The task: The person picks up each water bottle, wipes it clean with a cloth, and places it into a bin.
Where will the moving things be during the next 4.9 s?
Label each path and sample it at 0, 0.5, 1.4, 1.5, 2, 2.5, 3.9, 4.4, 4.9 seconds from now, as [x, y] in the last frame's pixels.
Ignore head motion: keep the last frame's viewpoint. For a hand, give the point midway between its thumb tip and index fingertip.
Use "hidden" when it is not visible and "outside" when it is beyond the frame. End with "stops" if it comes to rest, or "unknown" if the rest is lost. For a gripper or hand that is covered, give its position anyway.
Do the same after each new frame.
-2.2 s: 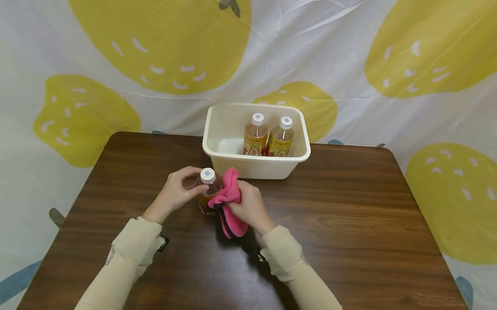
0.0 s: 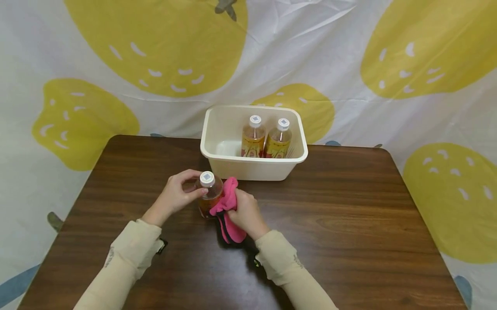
pink cloth with black edging: [228, 209] [228, 212] [224, 190] [223, 190] [222, 192] [227, 202] [228, 203] [231, 214] [225, 194]
right hand: [235, 202] [235, 207] [227, 183] [226, 183] [227, 188] [235, 197] [236, 198] [239, 208] [230, 191]

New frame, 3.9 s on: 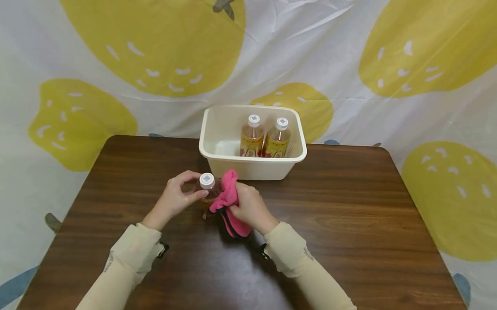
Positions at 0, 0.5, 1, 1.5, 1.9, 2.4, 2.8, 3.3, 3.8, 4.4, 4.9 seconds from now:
pink cloth with black edging: [227, 202] [230, 213] [224, 194] [227, 199] [230, 212] [227, 202] [222, 193] [247, 195] [310, 206] [312, 215] [312, 215]
right hand: [235, 198] [238, 208] [229, 191] [234, 195] [237, 208] [231, 197] [227, 190] [252, 191] [308, 199] [310, 209] [309, 212]

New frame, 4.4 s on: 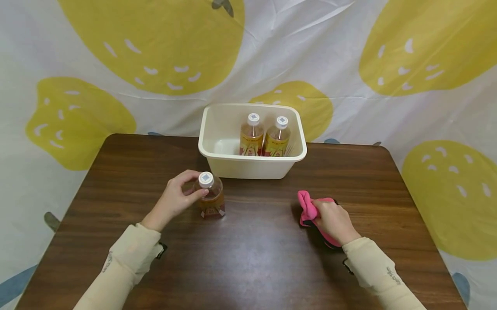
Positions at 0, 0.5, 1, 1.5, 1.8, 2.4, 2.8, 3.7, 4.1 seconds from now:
tea bottle with white cap: [211, 195] [211, 195] [211, 196] [211, 196] [211, 196] [212, 196] [212, 196] [209, 166] [214, 117]
left hand: [212, 183] [213, 183] [212, 183] [213, 183] [213, 183] [212, 183] [213, 183] [209, 146] [213, 100]
right hand: [310, 208] [309, 211] [310, 205] [311, 203] [312, 188] [298, 157] stops

